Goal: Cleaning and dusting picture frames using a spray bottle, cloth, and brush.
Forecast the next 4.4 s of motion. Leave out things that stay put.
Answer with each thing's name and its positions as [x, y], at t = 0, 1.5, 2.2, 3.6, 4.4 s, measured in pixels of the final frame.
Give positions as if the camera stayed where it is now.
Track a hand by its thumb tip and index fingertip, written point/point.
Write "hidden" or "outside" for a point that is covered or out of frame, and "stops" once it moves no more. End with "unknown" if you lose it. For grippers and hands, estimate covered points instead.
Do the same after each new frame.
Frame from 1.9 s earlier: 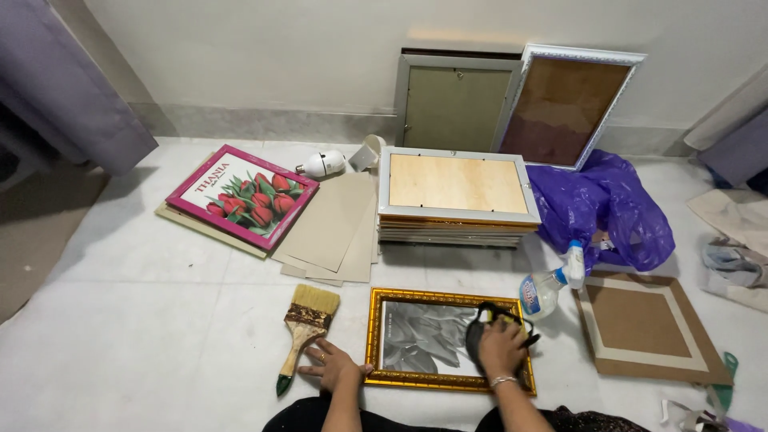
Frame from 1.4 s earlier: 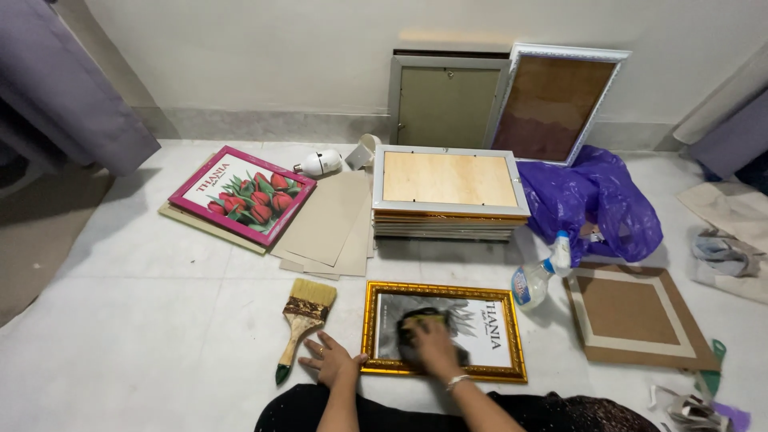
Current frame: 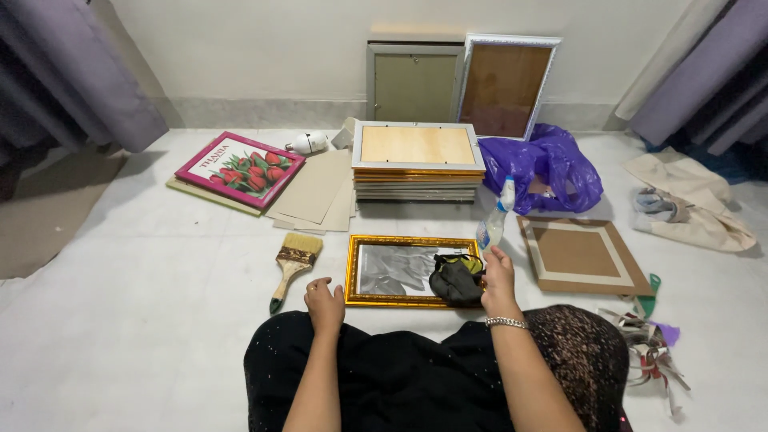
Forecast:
black and yellow cloth: [457, 277] [443, 275] [358, 264] [433, 262] [444, 274]
left hand: [341, 288]/[332, 281] [356, 312]/[333, 280] stops
right hand: [484, 251]/[493, 246] [432, 285]/[444, 266] [352, 271]/[348, 251] [423, 273]/[433, 253] [431, 281]/[431, 265]

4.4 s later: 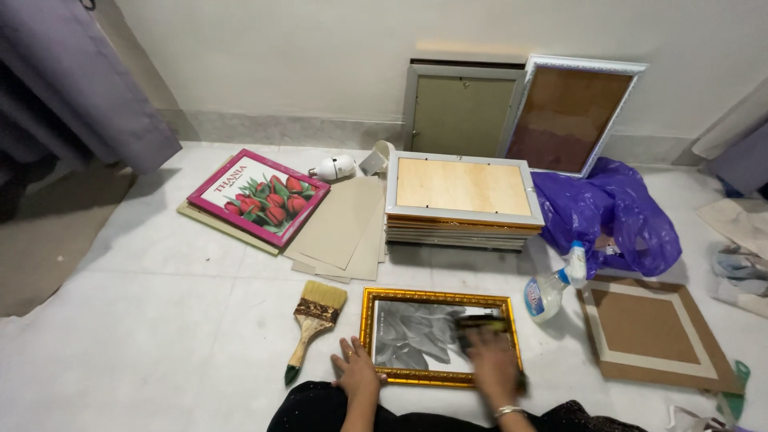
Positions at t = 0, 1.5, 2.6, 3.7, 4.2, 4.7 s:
black and yellow cloth: [486, 342] [449, 323] [393, 340] [432, 329] [430, 329] [394, 316]
right hand: [471, 352]/[471, 331] [432, 327]/[438, 300] [382, 372]/[378, 349] [427, 342]/[415, 322] [413, 341]/[417, 318] [378, 326]/[379, 303]

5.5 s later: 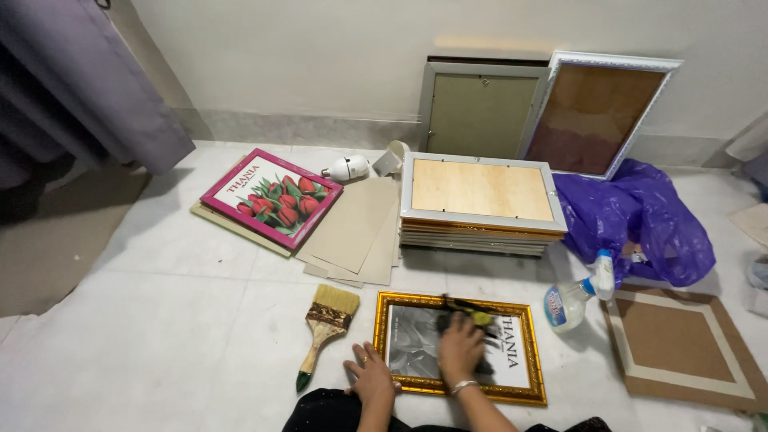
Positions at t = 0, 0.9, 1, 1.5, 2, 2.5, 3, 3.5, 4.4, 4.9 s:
black and yellow cloth: [466, 329] [413, 357] [411, 344] [427, 322] [480, 340] [495, 345] [412, 345] [521, 348] [467, 330] [509, 355]
left hand: [400, 385]/[366, 343] [381, 368]/[369, 343] [383, 368]/[370, 343] [398, 382]/[367, 340] [402, 384]/[365, 341] [399, 381]/[368, 339] [386, 368]/[369, 341] [401, 382]/[367, 341] stops
right hand: [446, 331]/[459, 311] [407, 373]/[400, 361] [402, 359]/[399, 349] [411, 341]/[419, 312] [460, 340]/[478, 318] [479, 360]/[483, 337] [397, 370]/[398, 342] [504, 352]/[515, 331] [463, 336]/[460, 310] [500, 365]/[515, 347]

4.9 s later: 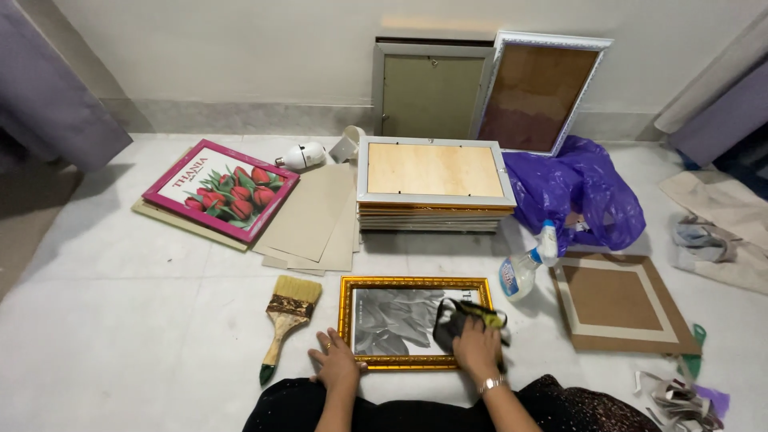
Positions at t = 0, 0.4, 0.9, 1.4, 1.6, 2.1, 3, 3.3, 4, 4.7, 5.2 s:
black and yellow cloth: [467, 326] [472, 339] [439, 309] [372, 307] [371, 330] [487, 346] [451, 324] [438, 321] [427, 312] [471, 338] [466, 347]
left hand: [364, 363]/[329, 327] [367, 365]/[331, 328] [367, 364]/[332, 328] [364, 365]/[329, 329] [344, 350]/[331, 329] [368, 360]/[332, 326] [366, 361]/[331, 327] [367, 363]/[330, 328] [366, 362]/[331, 327] [364, 360]/[329, 329] [354, 345]/[333, 337]
right hand: [459, 337]/[472, 319] [467, 340]/[473, 338] [434, 306]/[443, 293] [371, 313]/[356, 299] [374, 344]/[357, 331] [487, 349]/[474, 342] [452, 331]/[443, 305] [421, 320]/[435, 298] [423, 311]/[416, 288] [471, 336]/[479, 332] [463, 351]/[471, 336]

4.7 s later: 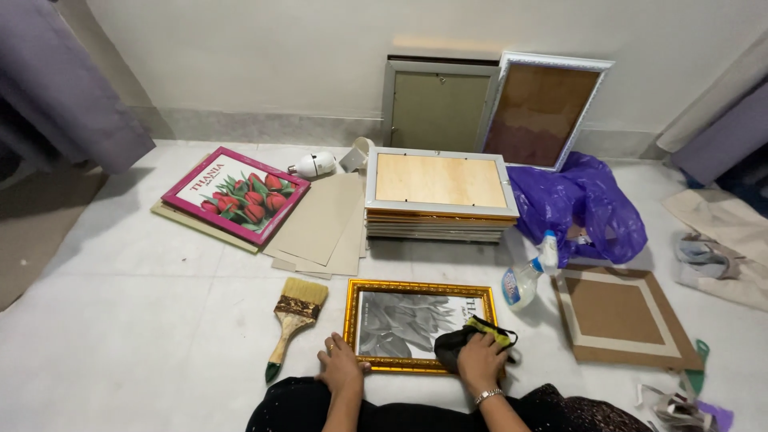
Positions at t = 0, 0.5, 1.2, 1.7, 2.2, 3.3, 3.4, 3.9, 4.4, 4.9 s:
gold picture frame: [421, 326] [421, 328] [418, 336] [423, 332] [437, 330] [424, 327] stops
black and yellow cloth: [473, 344] [468, 353] [382, 339] [411, 324] [391, 328] [480, 321] [476, 320] [418, 316] [374, 332] [469, 344]
left hand: [368, 364]/[334, 333] [358, 349]/[338, 341] [343, 344]/[350, 348] [345, 341]/[355, 349] [343, 336]/[357, 343] [510, 349]/[504, 312] [493, 344]/[497, 313] [433, 321]/[426, 302] [386, 346]/[384, 328] [494, 358]/[483, 341]
right hand: [473, 343]/[480, 339] [464, 357]/[472, 343] [386, 357]/[370, 329] [397, 332]/[402, 304] [509, 341]/[512, 312] [502, 332]/[491, 322] [503, 328]/[490, 318] [508, 321]/[493, 317] [506, 319]/[493, 314] [502, 326]/[487, 317]

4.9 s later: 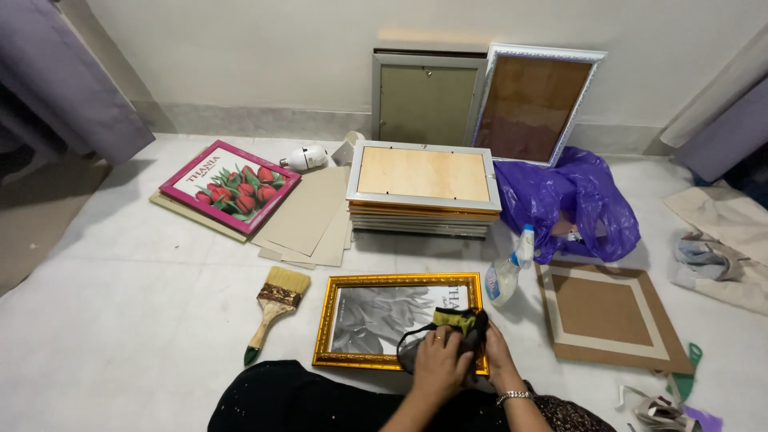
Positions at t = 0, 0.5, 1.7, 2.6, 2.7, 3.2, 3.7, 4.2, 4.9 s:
black and yellow cloth: [445, 340] [357, 340] [357, 307] [432, 342] [446, 340] [357, 313] [386, 306] [414, 322] [371, 309]
left hand: [469, 355]/[459, 337] [367, 331]/[359, 336] [366, 305]/[361, 291] [452, 350]/[446, 337] [468, 350]/[459, 330] [371, 311]/[353, 300] [393, 311]/[389, 289] [429, 327]/[416, 302] [386, 304]/[367, 289]

